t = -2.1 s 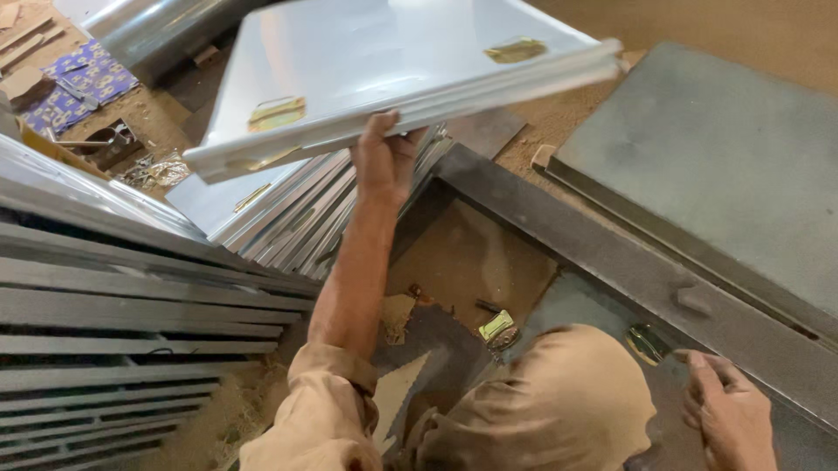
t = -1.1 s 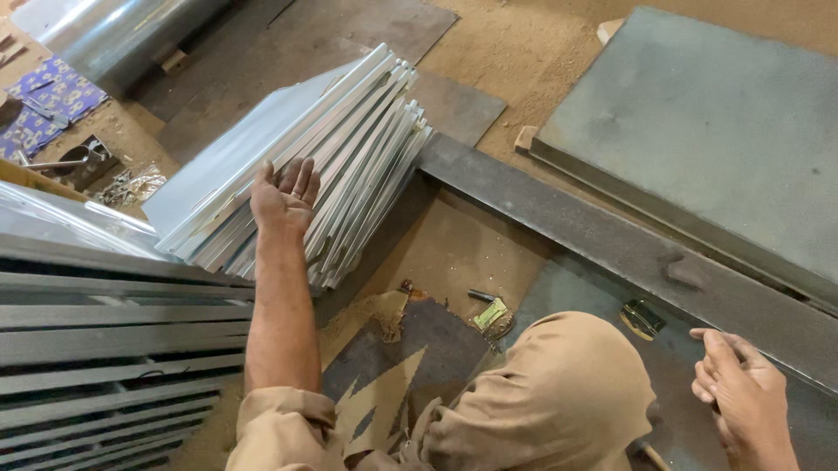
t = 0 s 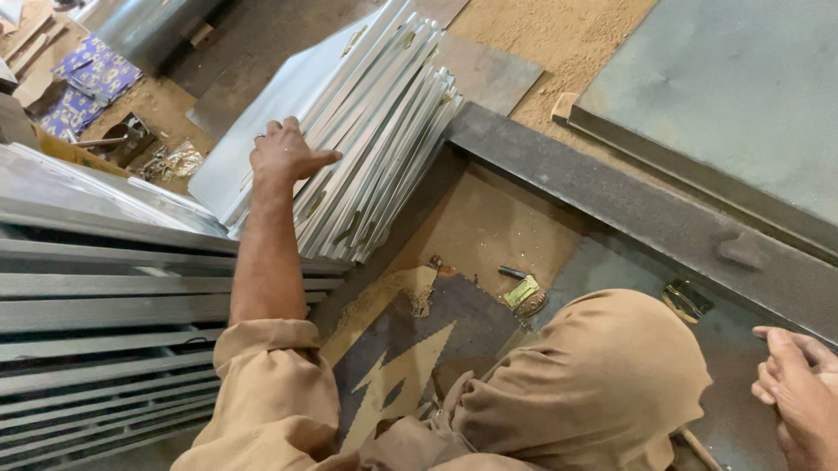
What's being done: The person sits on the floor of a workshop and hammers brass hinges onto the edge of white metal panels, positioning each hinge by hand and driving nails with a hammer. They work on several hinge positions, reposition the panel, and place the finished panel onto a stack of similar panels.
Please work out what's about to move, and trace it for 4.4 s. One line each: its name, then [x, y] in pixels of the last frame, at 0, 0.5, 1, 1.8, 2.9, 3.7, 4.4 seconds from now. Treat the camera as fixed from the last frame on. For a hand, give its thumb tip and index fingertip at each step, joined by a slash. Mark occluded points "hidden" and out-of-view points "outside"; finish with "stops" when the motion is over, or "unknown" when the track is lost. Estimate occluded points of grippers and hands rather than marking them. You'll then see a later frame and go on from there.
white metal panel with V-shaped brass stay: hidden hidden outside outside outside [770, 189] [737, 215]
left hand: [342, 164]/[293, 117] [352, 167]/[300, 106] [592, 322]/[602, 293] [689, 288]/[733, 238] outside [707, 213]/[720, 213] [655, 347]/[674, 341]
right hand: [774, 334]/[759, 339] [788, 341]/[773, 346] outside outside outside [732, 286]/[768, 275] outside

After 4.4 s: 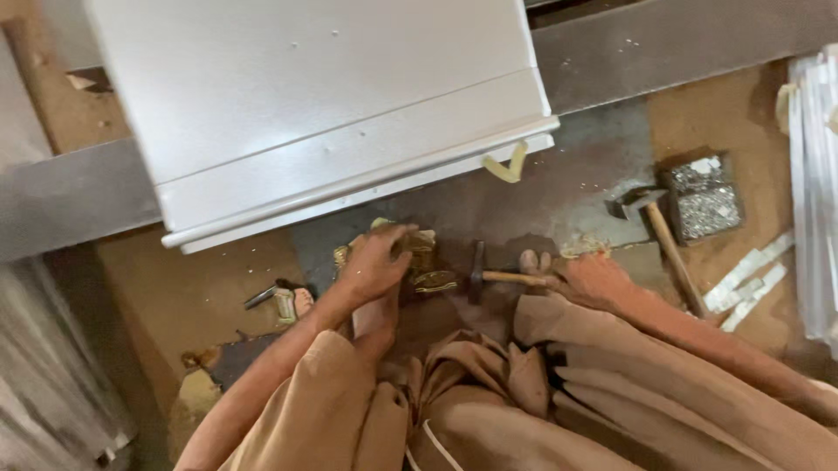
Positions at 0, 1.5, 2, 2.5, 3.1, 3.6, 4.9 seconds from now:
brass latch hinge: hidden [454, 250] [456, 91] [446, 99] [454, 97] stops
small hammer with dark wooden handle: [666, 245] [666, 245] [666, 245] [666, 245] [661, 240] [655, 204] [613, 236]
left hand: [403, 247]/[413, 221] [455, 275]/[451, 236] [473, 125]/[460, 61] [433, 135]/[434, 94] [441, 131]/[443, 86] stops
right hand: [525, 278]/[544, 265] [758, 214]/[762, 214] [728, 191]/[732, 189] [729, 187]/[712, 194] [661, 248]/[685, 250] [631, 224]/[642, 238] [604, 234]/[606, 262]

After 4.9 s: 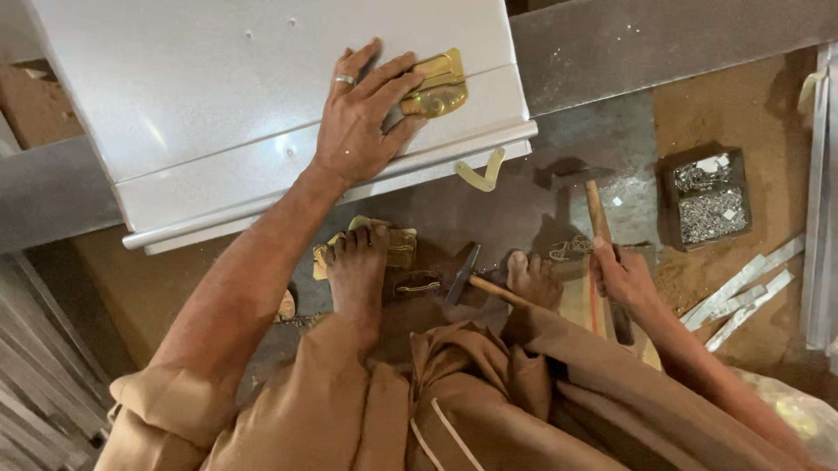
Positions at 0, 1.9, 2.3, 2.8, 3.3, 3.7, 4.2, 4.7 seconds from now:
white metal panel with V-shaped brass stay: [288, 92] [212, 88] [279, 124] stops
tapered-head hammer with light wooden handle: [500, 292] [500, 292] [500, 292] [503, 290] [528, 140] [515, 134] [520, 129] [623, 123]
small hammer with dark wooden handle: [601, 235] [551, 265] stops
left hand: [418, 121]/[417, 76] [367, 125]/[409, 46] [400, 180]/[429, 122] [437, 172]/[430, 118] [420, 118]/[437, 106] stops
right hand: [592, 233]/[593, 262] [477, 107]/[472, 71] [541, 280]/[541, 273] [545, 314]/[557, 305] [565, 196]/[586, 195] [557, 193]/[582, 188] [570, 190]/[596, 188] [596, 193]/[603, 201]

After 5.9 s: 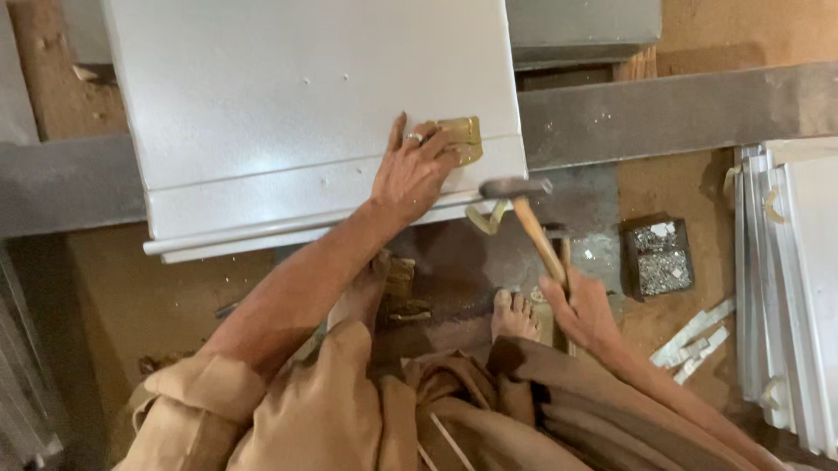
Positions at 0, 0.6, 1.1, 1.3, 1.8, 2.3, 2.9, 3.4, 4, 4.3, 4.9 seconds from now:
white metal panel with V-shaped brass stay: [314, 98] [314, 98] [314, 98] [314, 98] [287, 138] [290, 139] [333, 153] stops
tapered-head hammer with light wooden handle: [536, 235] [498, 323] [498, 323] [498, 323] [498, 323] [498, 323] [500, 323] [519, 251] [511, 172] [517, 167] [572, 156]
left hand: [433, 164]/[456, 155] [428, 175]/[426, 143] [430, 176]/[425, 146] [424, 223]/[417, 159] [380, 204]/[425, 152] [387, 192]/[432, 133] [386, 218]/[416, 188] [439, 222]/[422, 136] [446, 215]/[431, 139] stops
right hand: [548, 281]/[559, 287] [557, 309]/[542, 290] [516, 306]/[516, 310] [513, 306]/[509, 303] [498, 227]/[496, 219] [460, 172]/[455, 155] [532, 338]/[542, 328] [545, 285]/[557, 291] [525, 217]/[550, 220] [533, 218]/[553, 223] [579, 223]/[586, 233]

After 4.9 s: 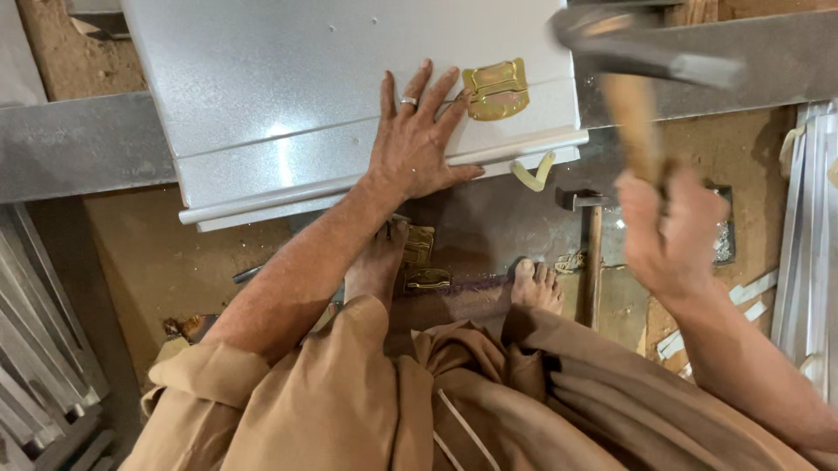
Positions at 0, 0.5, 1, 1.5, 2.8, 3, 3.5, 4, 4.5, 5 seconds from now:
white metal panel with V-shaped brass stay: [354, 81] [354, 81] [354, 81] [354, 81] [352, 98] [332, 86] stops
brass latch hinge: [496, 90] [496, 90] [496, 90] [514, 89] [493, 115] [468, 137] [474, 133] stops
tapered-head hammer with light wooden handle: [634, 115] [693, 228] [541, 265] [543, 303] [543, 303] [517, 293] [513, 286] [554, 136] stops
left hand: [478, 178]/[463, 93] [476, 179]/[466, 91] [490, 143]/[464, 75] [497, 109]/[498, 85] [440, 190]/[505, 154] [431, 197]/[478, 176] [440, 192]/[477, 166] [488, 186]/[466, 117] [486, 185]/[463, 126] [479, 185]/[461, 130]
right hand: [630, 190]/[635, 201] [742, 181]/[706, 207] [549, 292]/[555, 302] [573, 272]/[561, 264] [538, 208]/[541, 192] [558, 314]/[563, 304] [550, 311]/[561, 307] [579, 195]/[597, 184] [577, 194]/[599, 190] [577, 201]/[581, 219]

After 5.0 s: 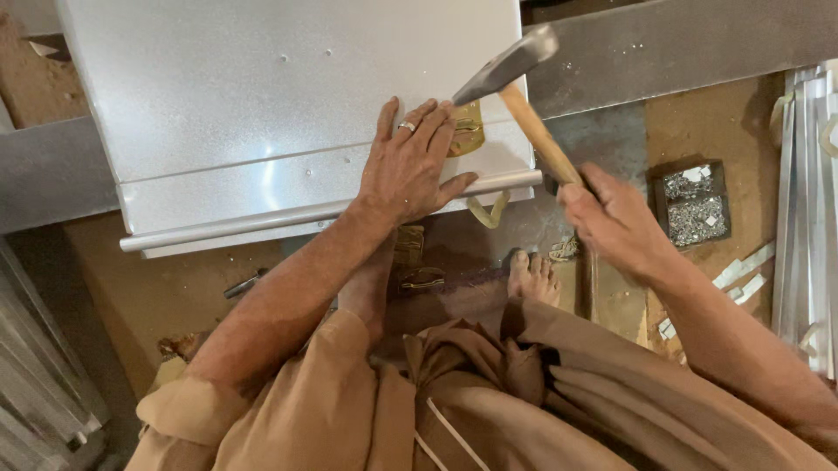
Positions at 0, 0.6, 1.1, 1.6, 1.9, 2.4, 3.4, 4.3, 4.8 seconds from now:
white metal panel with V-shaped brass stay: [301, 94] [301, 94] [301, 94] [301, 94] [301, 94] [301, 94] [336, 103] [315, 109] [358, 120]
tapered-head hammer with light wooden handle: [534, 128] [532, 135] [539, 142] outside [680, 116] [527, 277] [554, 266] [554, 266] [539, 272]
left hand: [468, 179]/[445, 125] [469, 173]/[447, 115] [466, 174]/[446, 118] [465, 172]/[445, 117] [465, 179]/[446, 111] [404, 196]/[439, 164] [481, 127]/[571, 53] [468, 133]/[581, 57] [474, 185]/[496, 161]
right hand: [567, 188]/[573, 206] [554, 182]/[577, 183] [560, 189]/[580, 194] outside [620, 171]/[621, 193] [558, 301]/[557, 298] [528, 151]/[521, 148] [487, 116]/[488, 93] [568, 298]/[576, 287]

